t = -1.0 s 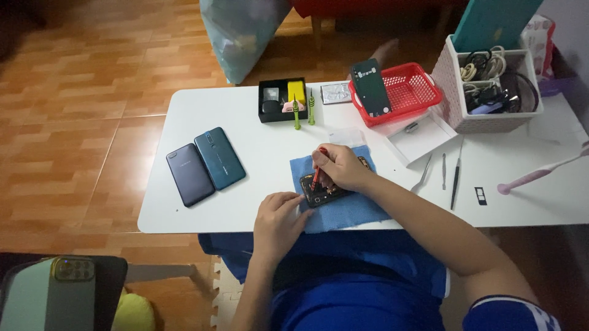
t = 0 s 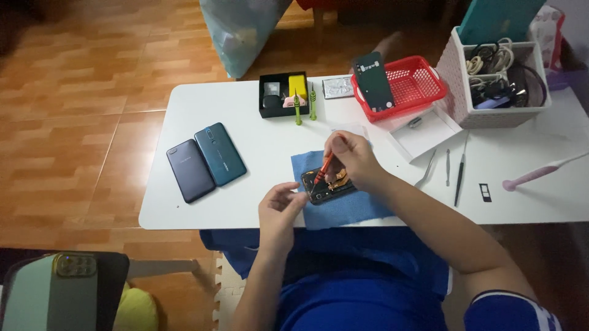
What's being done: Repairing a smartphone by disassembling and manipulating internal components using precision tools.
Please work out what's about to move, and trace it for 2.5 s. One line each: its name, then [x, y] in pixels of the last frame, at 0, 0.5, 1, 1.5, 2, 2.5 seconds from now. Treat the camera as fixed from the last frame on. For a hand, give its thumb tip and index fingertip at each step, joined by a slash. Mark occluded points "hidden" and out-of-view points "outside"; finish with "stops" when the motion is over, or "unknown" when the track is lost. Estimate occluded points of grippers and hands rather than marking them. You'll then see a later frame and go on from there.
orange-red precision screwdriver: [325, 167] [352, 211] [358, 214] [355, 221] [356, 225] [353, 189]
left hand: [306, 195]/[299, 184] [306, 192]/[306, 187] [308, 196]/[313, 190] [308, 197]/[313, 190] [314, 202]/[315, 189] [276, 199]/[288, 182]
right hand: [332, 136]/[324, 155] [363, 237]/[353, 211] [377, 235]/[365, 215] [360, 250]/[358, 223] [364, 253]/[359, 227] [364, 193]/[353, 188]

